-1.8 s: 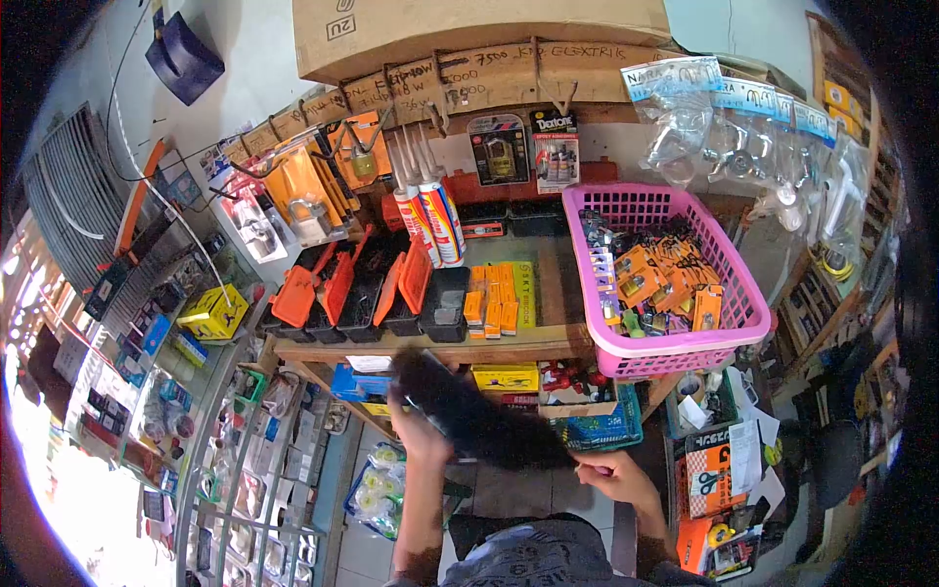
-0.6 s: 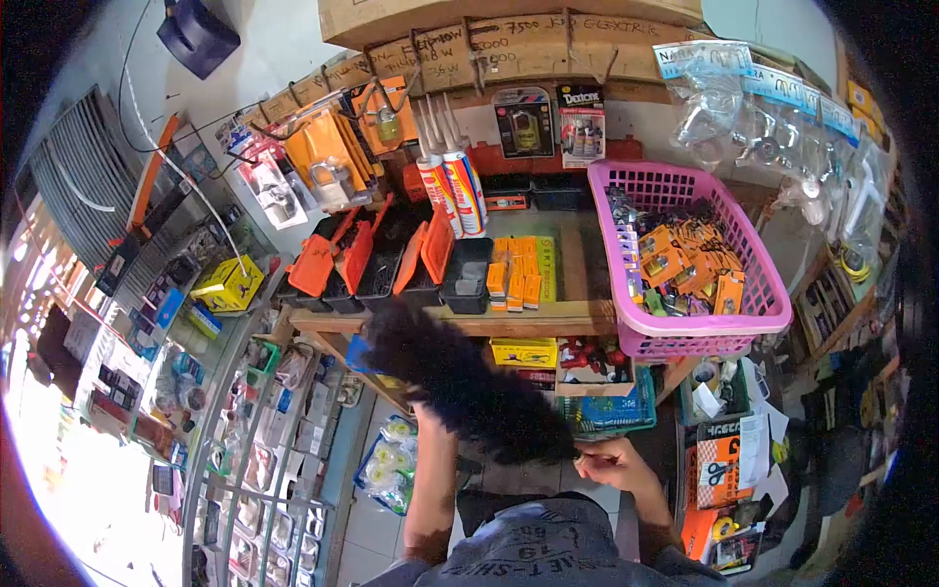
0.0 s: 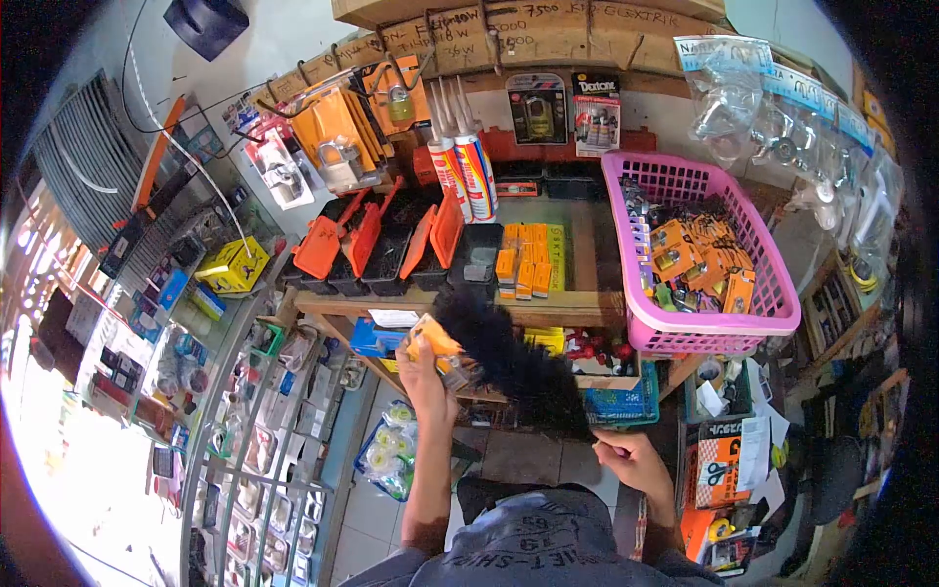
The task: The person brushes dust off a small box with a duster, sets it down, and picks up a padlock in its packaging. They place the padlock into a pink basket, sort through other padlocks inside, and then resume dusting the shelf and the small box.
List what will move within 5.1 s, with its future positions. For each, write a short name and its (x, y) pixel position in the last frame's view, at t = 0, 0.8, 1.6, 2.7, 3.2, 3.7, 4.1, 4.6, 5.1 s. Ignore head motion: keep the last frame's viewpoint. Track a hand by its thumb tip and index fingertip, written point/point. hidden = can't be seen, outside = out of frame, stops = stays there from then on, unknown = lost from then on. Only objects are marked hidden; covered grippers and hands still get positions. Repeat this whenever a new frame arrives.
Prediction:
black feather duster with pink handle: (525, 373) (500, 370) (589, 284) (582, 245) stops
large silver padlock on yellow-orange card: (443, 352) (450, 369) (434, 370) (300, 205) (288, 153) (285, 151) (264, 138) (285, 157) (327, 132)
left hand: (425, 339)/(426, 335) (440, 357)/(435, 341) (407, 357)/(407, 346) (283, 213)/(287, 189) (276, 159)/(285, 142) (274, 166)/(255, 132) (248, 144)/(243, 108) (269, 149)/(273, 113) (310, 171)/(303, 138)
right hand: (597, 449)/(590, 432) (566, 465)/(563, 445) (607, 388)/(607, 362) (296, 235)/(307, 211) (276, 165)/(287, 160) (276, 171)/(281, 159) (251, 149)/(261, 149) (268, 155)/(275, 165) (327, 148)/(345, 156)

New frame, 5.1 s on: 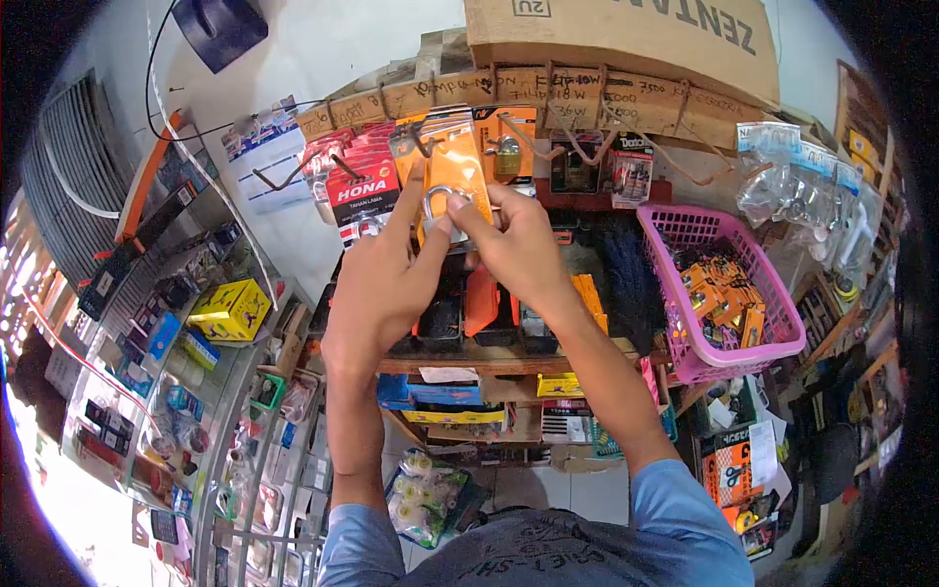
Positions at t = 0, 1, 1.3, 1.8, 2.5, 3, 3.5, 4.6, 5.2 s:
black feather duster with pink handle: (631, 288) (631, 288) (631, 288) (631, 288) (639, 306) (603, 419) (464, 503) (486, 494) (477, 487)
large silver padlock on yellow-orange card: (448, 179) (443, 199) stops
small brass padlock in orange pack: hidden hidden (715, 266) (665, 489) (542, 501) (449, 474) hidden hidden hidden
left hand: (443, 228)/(413, 181) (459, 441)/(444, 424) (482, 480)/(467, 461) (634, 474)/(664, 466) (497, 497)/(540, 476) (406, 475)/(439, 444) (376, 482)/(396, 453) (372, 500)/(395, 471) (370, 504)/(393, 475)
right hand: (457, 201)/(459, 210) (697, 298)/(713, 293) (715, 265)/(725, 255) (675, 486)/(672, 467) (647, 361)/(628, 365) (608, 499)/(605, 497) (555, 506)/(534, 498) (568, 478)/(553, 468) (560, 483)/(544, 472)

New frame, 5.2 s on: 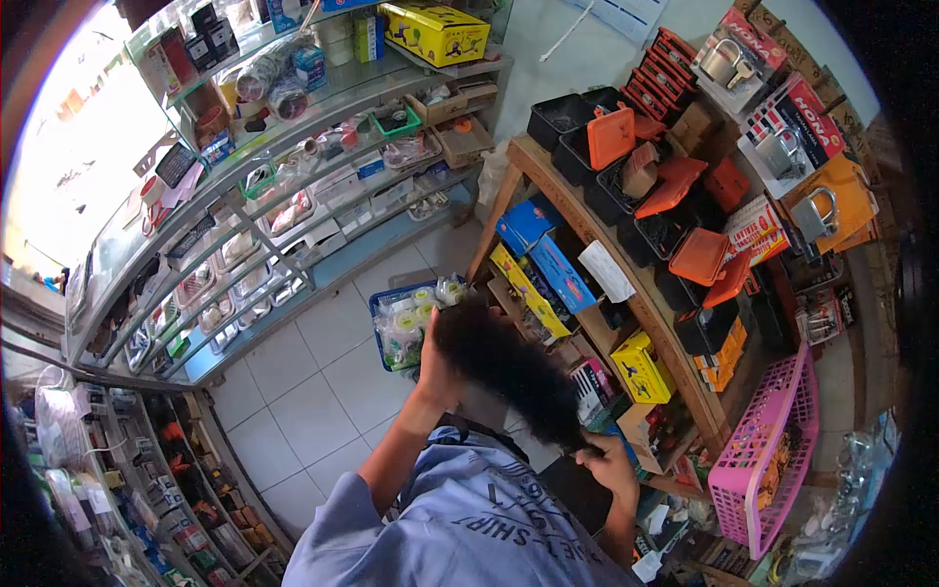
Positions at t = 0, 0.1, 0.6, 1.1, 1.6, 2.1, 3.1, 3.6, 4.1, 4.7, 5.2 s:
black feather duster with pink handle: (521, 382) (525, 377) (527, 368) (486, 387) (511, 372) (483, 401) (478, 392) (491, 395) (496, 409) (510, 388) (520, 386)
small brass padlock in orange pack: hidden (454, 347) (455, 335) (452, 339) (449, 344) (425, 307) (424, 312) (421, 314) (422, 321) (445, 323) (467, 335)
left hand: (435, 308)/(483, 303) (436, 308)/(486, 302) (420, 310)/(467, 296) (416, 315)/(463, 296) (422, 321)/(472, 298) (398, 308)/(447, 287) (401, 324)/(443, 296) (387, 308)/(437, 285) (386, 309)/(433, 288) (418, 301)/(469, 289) (440, 307)/(490, 298)
right hand: (580, 449)/(579, 427) (576, 450)/(573, 434) (551, 452)/(550, 451) (543, 453)/(546, 458) (544, 451)/(553, 460) (533, 463)/(533, 455) (529, 460)/(528, 451) (545, 469)/(547, 455) (561, 465)/(559, 451) (548, 462)/(552, 458) (549, 460)/(552, 458)

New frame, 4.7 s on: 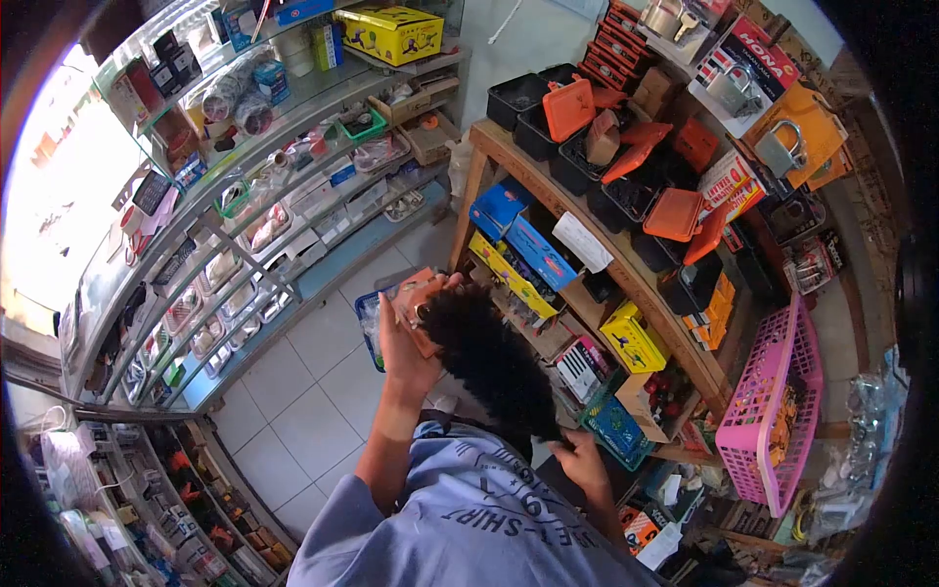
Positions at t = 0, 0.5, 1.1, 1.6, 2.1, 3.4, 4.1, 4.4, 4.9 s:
black feather duster with pink handle: (499, 370) (508, 366) (501, 366) (486, 370) (507, 348) (506, 346) (527, 351) (504, 362) (497, 367)
small brass padlock in orange pack: (421, 308) (446, 319) (432, 312) (430, 319) (428, 327) (431, 328) (444, 325) (439, 332) (440, 336)
left hand: (393, 290)/(442, 272) (415, 293)/(464, 280) (403, 291)/(450, 274) (412, 293)/(454, 279) (411, 297)/(449, 282) (396, 297)/(440, 285) (406, 300)/(449, 287) (408, 298)/(455, 285) (403, 297)/(446, 287)
right hand: (548, 441)/(552, 437) (548, 439)/(552, 437) (546, 440)/(551, 444) (551, 435)/(551, 423) (554, 433)/(556, 427) (571, 430)/(565, 405) (580, 430)/(576, 409) stops

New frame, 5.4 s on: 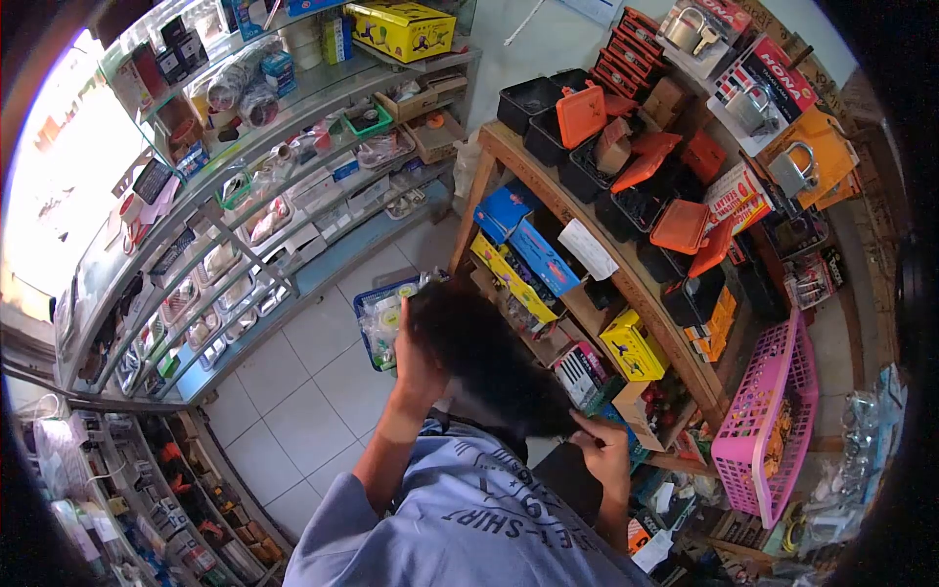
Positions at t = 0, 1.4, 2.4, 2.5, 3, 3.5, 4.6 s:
black feather duster with pink handle: (496, 370) (524, 346) (483, 371) (483, 373) (473, 389) (482, 380) (475, 391)
small brass padlock in orange pack: hidden (452, 333) hidden hidden (429, 313) (422, 314) (435, 316)
left hand: (403, 298)/(454, 285) (410, 309)/(442, 298) (379, 308)/(446, 283) (377, 311)/(441, 285) (379, 310)/(442, 287) (377, 311)/(439, 287) (386, 311)/(449, 288)
right hand: (574, 437)/(568, 417) (579, 432)/(576, 421) (556, 442)/(549, 425) (554, 442)/(549, 427) (554, 439)/(553, 439) (558, 442)/(561, 453) (554, 442)/(564, 457)

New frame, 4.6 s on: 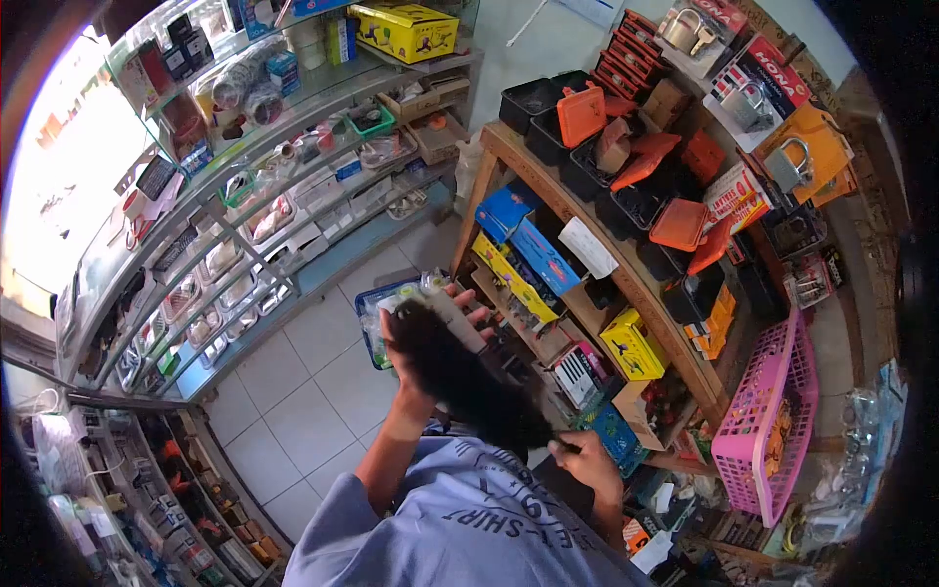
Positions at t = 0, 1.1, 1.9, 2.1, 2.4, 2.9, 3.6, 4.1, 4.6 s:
black feather duster with pink handle: (475, 387) (490, 403) (506, 358) (486, 362) (494, 338) (481, 325) (477, 369) (697, 348) (735, 370)
small brass padlock in orange pack: (437, 311) (423, 309) (422, 320) (424, 315) (428, 307) hidden hidden (456, 304) (472, 327)
left hand: (388, 306)/(450, 283) (370, 293)/(428, 267) (387, 293)/(449, 272) (394, 290)/(459, 270) (407, 292)/(471, 278) (428, 301)/(480, 286) (400, 260)/(456, 247) (418, 271)/(464, 263) (446, 296)/(482, 299)
right hand: (555, 438)/(564, 454) (570, 451)/(576, 459) (554, 434)/(560, 443) (547, 433)/(558, 449) (534, 415)/(542, 432) (521, 389)/(528, 409) (534, 422)/(533, 431) (662, 439)/(651, 448) (683, 418)/(714, 401)

